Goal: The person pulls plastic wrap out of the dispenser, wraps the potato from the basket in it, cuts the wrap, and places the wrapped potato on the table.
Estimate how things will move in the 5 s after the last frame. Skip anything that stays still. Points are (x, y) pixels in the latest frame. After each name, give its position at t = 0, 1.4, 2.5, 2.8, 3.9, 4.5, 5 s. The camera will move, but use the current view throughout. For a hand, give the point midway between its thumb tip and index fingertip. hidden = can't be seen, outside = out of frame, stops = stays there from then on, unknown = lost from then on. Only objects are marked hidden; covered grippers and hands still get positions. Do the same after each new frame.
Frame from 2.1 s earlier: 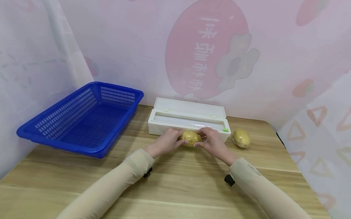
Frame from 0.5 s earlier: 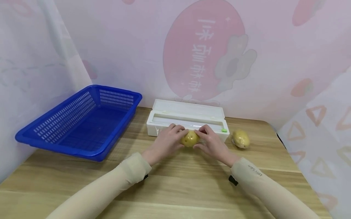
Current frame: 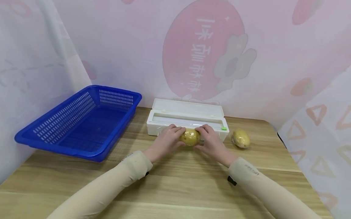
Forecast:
sheet of clear plastic wrap: (190, 133) (190, 135) (193, 137) (192, 137) (189, 140) stops
left hand: (180, 137) (178, 143) (177, 140) (178, 140) (215, 130) stops
right hand: (189, 138) (188, 140) (216, 127) (214, 129) (213, 131) stops

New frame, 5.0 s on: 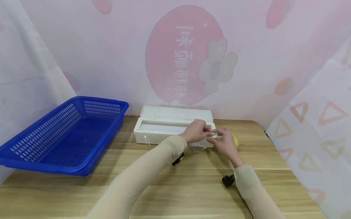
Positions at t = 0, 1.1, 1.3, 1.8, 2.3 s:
green sliding cutter: (212, 133) (174, 132) (174, 131) hidden hidden
left hand: (204, 135) (166, 132) (168, 131) (165, 130) (143, 128)

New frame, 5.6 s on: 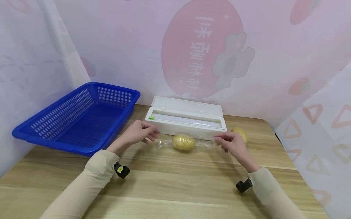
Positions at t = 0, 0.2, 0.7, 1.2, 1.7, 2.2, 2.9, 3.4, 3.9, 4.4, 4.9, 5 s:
sheet of clear plastic wrap: (184, 142) (184, 143) (185, 144) (185, 146) (185, 146) (185, 145) (187, 144) (187, 147) (189, 156) (186, 157) (183, 156) (182, 156)
left hand: (152, 130) (150, 130) (150, 139) (153, 144) (155, 144) (158, 139) (175, 139) (173, 140) (172, 139) (175, 143) stops
right hand: (208, 138) (208, 139) (207, 147) (203, 151) (201, 152) (201, 150) (189, 135) (185, 139) (181, 142) stops

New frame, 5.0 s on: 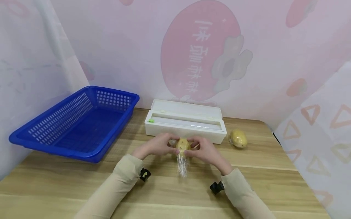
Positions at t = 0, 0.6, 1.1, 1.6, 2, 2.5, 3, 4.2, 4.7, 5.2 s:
sheet of clear plastic wrap: (183, 159) (183, 158) (183, 157) (183, 156) (186, 155) (183, 150) stops
left hand: (174, 145) (174, 144) (171, 155) (174, 160) (177, 161) (175, 150) stops

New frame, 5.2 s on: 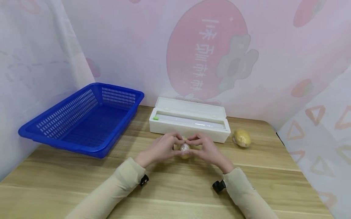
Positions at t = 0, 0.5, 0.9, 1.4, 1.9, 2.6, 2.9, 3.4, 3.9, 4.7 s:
yellow potato: (185, 149) (185, 150) (186, 149) (184, 150) (184, 150) (184, 150) (185, 152) (188, 155) stops
sheet of clear plastic wrap: (185, 148) (185, 148) (186, 148) (185, 148) (184, 149) (184, 149) (186, 150) (189, 163) (187, 162) (189, 165)
left hand: (179, 147) (177, 146) (178, 146) (179, 147) (178, 145) (176, 141) (174, 139) (173, 142) (176, 153) (180, 163)

